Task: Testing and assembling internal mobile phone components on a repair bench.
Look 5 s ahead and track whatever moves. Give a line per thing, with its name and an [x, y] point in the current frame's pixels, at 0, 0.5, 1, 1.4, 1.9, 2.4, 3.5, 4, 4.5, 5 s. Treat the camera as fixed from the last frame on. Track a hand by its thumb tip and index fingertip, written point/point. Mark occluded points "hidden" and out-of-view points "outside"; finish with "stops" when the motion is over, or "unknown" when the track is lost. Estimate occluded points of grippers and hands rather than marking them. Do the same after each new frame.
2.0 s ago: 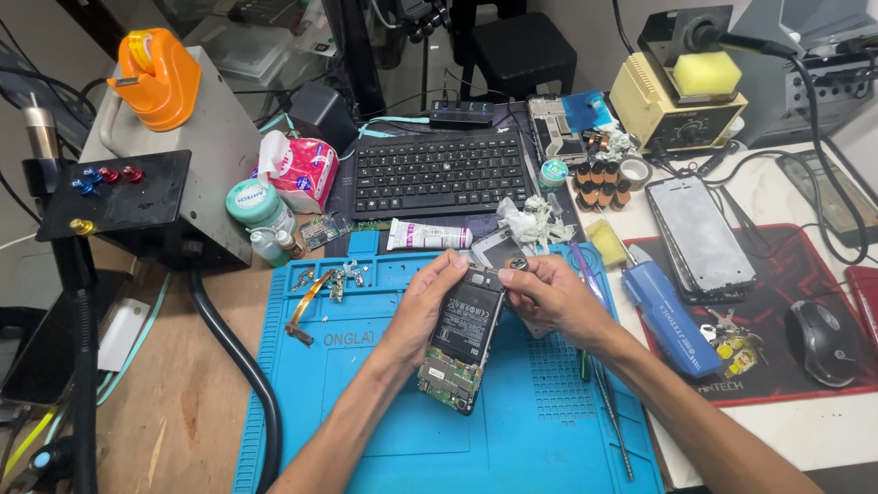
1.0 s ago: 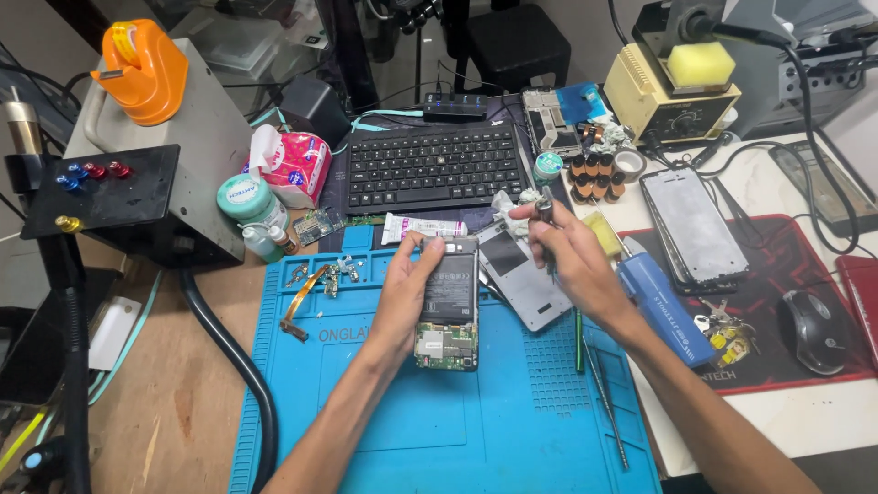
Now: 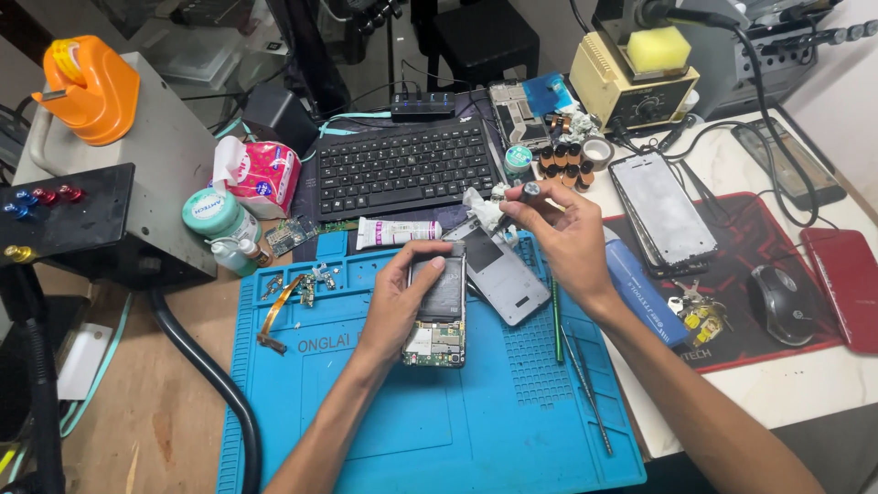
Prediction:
black precision screwdriver: [530, 200] [503, 222] [498, 222] [497, 223] [501, 220] [492, 233] [492, 237] [496, 237] [491, 234] [487, 225]
left hand: [447, 262]/[456, 247] [472, 281]/[469, 267] [460, 270]/[459, 266] [460, 270]/[460, 267] [451, 269]/[432, 213] [451, 273]/[431, 212] [454, 279]/[438, 217] stops
right hand: [504, 205]/[504, 191] [498, 213]/[495, 198] [490, 221]/[487, 208] [496, 225]/[527, 188] [498, 234]/[537, 195] [488, 248]/[510, 224] [498, 235]/[512, 224] [501, 237]/[519, 228] [503, 232]/[514, 218] [488, 238]/[514, 187]

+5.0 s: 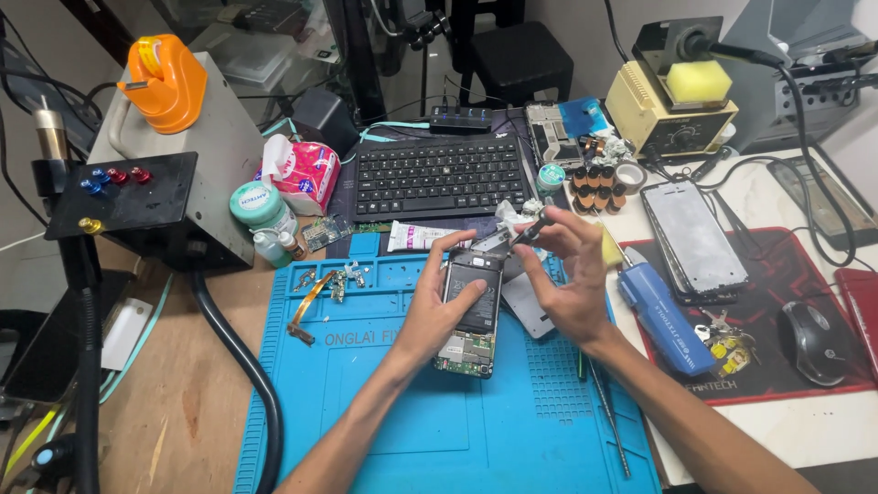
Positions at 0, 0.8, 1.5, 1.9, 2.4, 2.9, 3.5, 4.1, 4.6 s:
opened smartphone with exposed battery and circuit board: [468, 314] [455, 306] [461, 310] [462, 310] [464, 314] [481, 331] stops
black precision screwdriver: [524, 236] [545, 213] [521, 235] [524, 234] [529, 238] [527, 248] stops
left hand: [482, 284]/[473, 229] [472, 272]/[477, 259] [489, 281]/[487, 271] [490, 279]/[490, 273] [492, 281]/[495, 274] [494, 297]/[474, 224] [496, 296]/[482, 230] stops
right hand: [522, 249]/[555, 202] [536, 228]/[561, 185] [513, 256]/[549, 200] [517, 255]/[556, 200] [517, 258]/[562, 210] [517, 265]/[562, 223] [516, 266]/[548, 237] [533, 257]/[547, 246] [537, 250]/[549, 238]

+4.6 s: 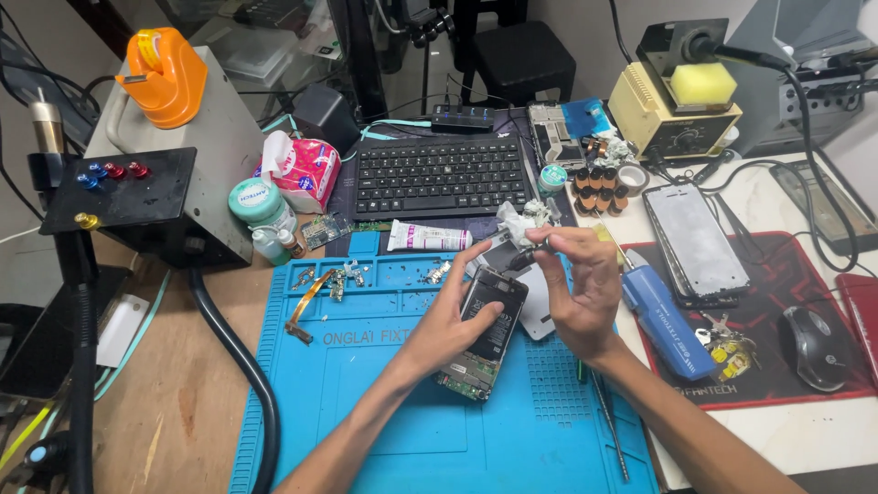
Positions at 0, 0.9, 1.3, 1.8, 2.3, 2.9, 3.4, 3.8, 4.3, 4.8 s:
opened smartphone with exposed battery and circuit board: [483, 335] [467, 319] [466, 316] [465, 312] [464, 312] [467, 313] [469, 314] [483, 329] [481, 332] [485, 338]
black precision screwdriver: [528, 251] [545, 216] [542, 225] [537, 230] [535, 234] [534, 240] [549, 236] [516, 265] [508, 267] [506, 271]
left hand: [496, 302]/[487, 235] [478, 285]/[492, 256] [497, 287]/[496, 267] [497, 283]/[495, 275] [492, 279]/[492, 274] [496, 280]/[496, 273] [503, 294]/[502, 295] [517, 317]/[518, 315] [516, 321]/[517, 319] [521, 329]/[521, 326]
right hand: [540, 251]/[552, 240] [543, 230]/[559, 190] [548, 222]/[581, 183] [536, 236]/[573, 191] [529, 250]/[569, 205] [526, 258]/[569, 215] [539, 253]/[591, 219] [507, 281]/[539, 254] [507, 279]/[532, 256] [516, 273]/[533, 261]

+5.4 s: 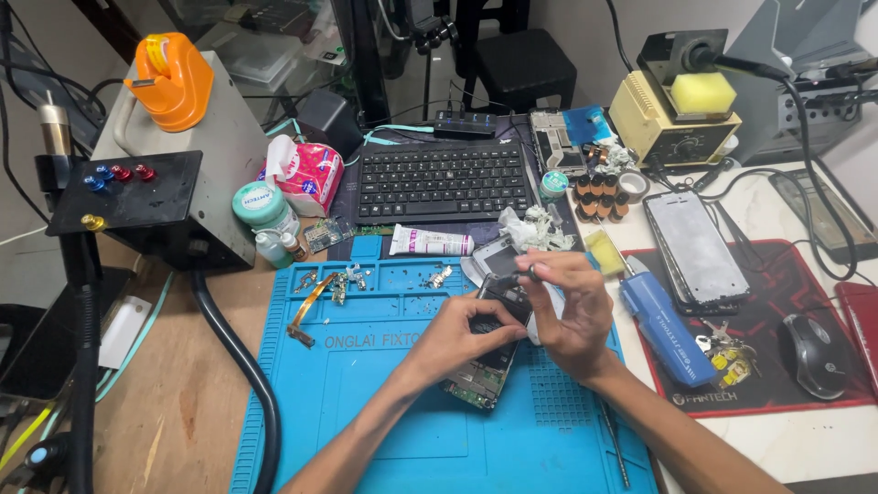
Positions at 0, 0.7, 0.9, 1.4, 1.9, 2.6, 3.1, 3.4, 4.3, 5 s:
opened smartphone with exposed battery and circuit board: [488, 343] [488, 342] [488, 342] [488, 343] [488, 344] [490, 345] [458, 311] [450, 302] [453, 310] [464, 313]
black precision screwdriver: [513, 279] [512, 276] [513, 280] [515, 282] [512, 283] [504, 275] [546, 251] [547, 248] [531, 256] [549, 253]
left hand: [522, 333]/[524, 328] [522, 331]/[523, 328] [524, 332]/[523, 327] [525, 332]/[525, 327] [524, 333]/[524, 328] [522, 330]/[522, 329] [485, 280]/[484, 278] [467, 269]/[471, 269] [471, 269]/[474, 279] [482, 286]/[459, 214]
right hand: [522, 275]/[538, 269] [519, 276]/[534, 267] [517, 284]/[542, 273] [523, 280]/[547, 271] [517, 283]/[535, 278] [494, 290]/[521, 260] [531, 263]/[551, 231] [526, 263]/[538, 232] [513, 274]/[520, 248] [532, 269]/[547, 236]

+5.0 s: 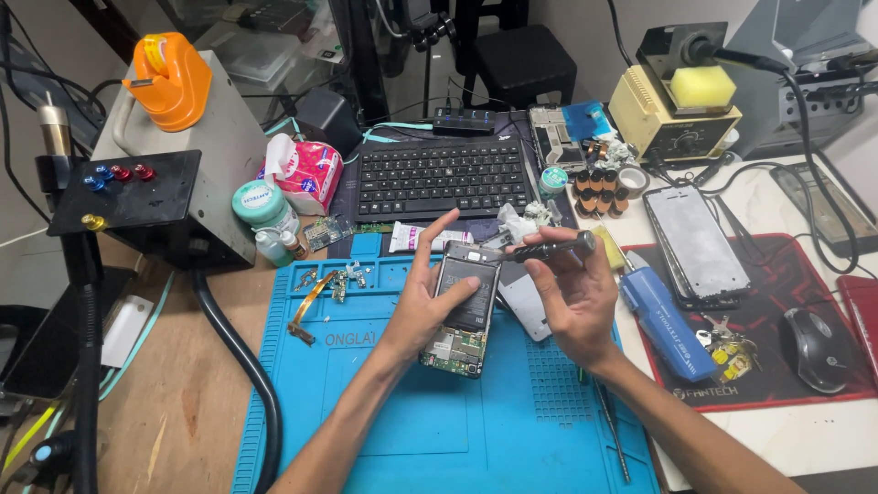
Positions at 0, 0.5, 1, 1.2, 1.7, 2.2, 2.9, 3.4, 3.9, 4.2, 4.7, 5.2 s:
opened smartphone with exposed battery and circuit board: [462, 309] [474, 319] [476, 324] [478, 326] [480, 331] [480, 330] [484, 333] [467, 315] [451, 296] [453, 295] [479, 309] [464, 258]
black precision screwdriver: [547, 248] [531, 260] [514, 266] [514, 273] [518, 271] [519, 262] [524, 266] [561, 202] [546, 231] [550, 232] [561, 247] [561, 247]
left hand: [480, 282]/[458, 210] [490, 293]/[478, 216] [496, 298]/[484, 219] [496, 301]/[487, 223] [500, 309]/[498, 234] [499, 308]/[497, 232] [499, 309]/[499, 234] [477, 288]/[457, 217] [462, 273]/[448, 239] [462, 269]/[449, 244] [483, 283]/[483, 252] [460, 260]/[465, 231]
right hand: [531, 265]/[545, 232] [516, 275]/[562, 251] [504, 281]/[532, 262] [495, 282]/[537, 263] [513, 273]/[529, 264] [521, 263]/[536, 253] [516, 273]/[540, 256] [556, 220]/[575, 173] [537, 245]/[538, 214] [536, 233]/[541, 209] [487, 273]/[482, 223] [481, 288]/[483, 232]

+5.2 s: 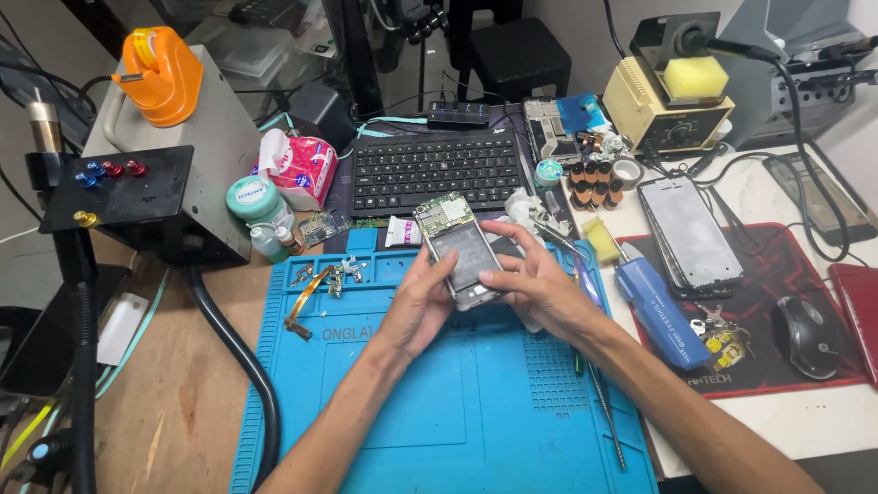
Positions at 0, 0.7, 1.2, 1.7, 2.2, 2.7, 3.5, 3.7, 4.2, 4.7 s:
opened smartphone with exposed battery and circuit board: [460, 251] [457, 252] [454, 253] [480, 279] [484, 286] [479, 283] [446, 259] [426, 250] [420, 247] [438, 242]
silver phone back cover: [521, 280] [521, 280] [521, 280] [521, 280] [521, 280] [521, 280] [521, 280] [514, 280] [514, 260] [512, 235]
left hand: [456, 253]/[460, 224] [473, 263]/[463, 227] [460, 258]/[458, 226] [493, 287]/[503, 265] [496, 294]/[507, 276] [492, 292]/[499, 267] [458, 257]/[458, 236] [430, 241]/[436, 230] [387, 237]/[429, 223] [420, 234]/[424, 201]
right hand: [477, 280]/[478, 225] [471, 279]/[469, 232] [483, 265]/[470, 239] [520, 238]/[509, 253] [513, 242]/[516, 260] [498, 269]/[484, 242] [507, 254]/[519, 242] [491, 278]/[514, 233] [508, 250]/[505, 233] [542, 224]/[496, 220]

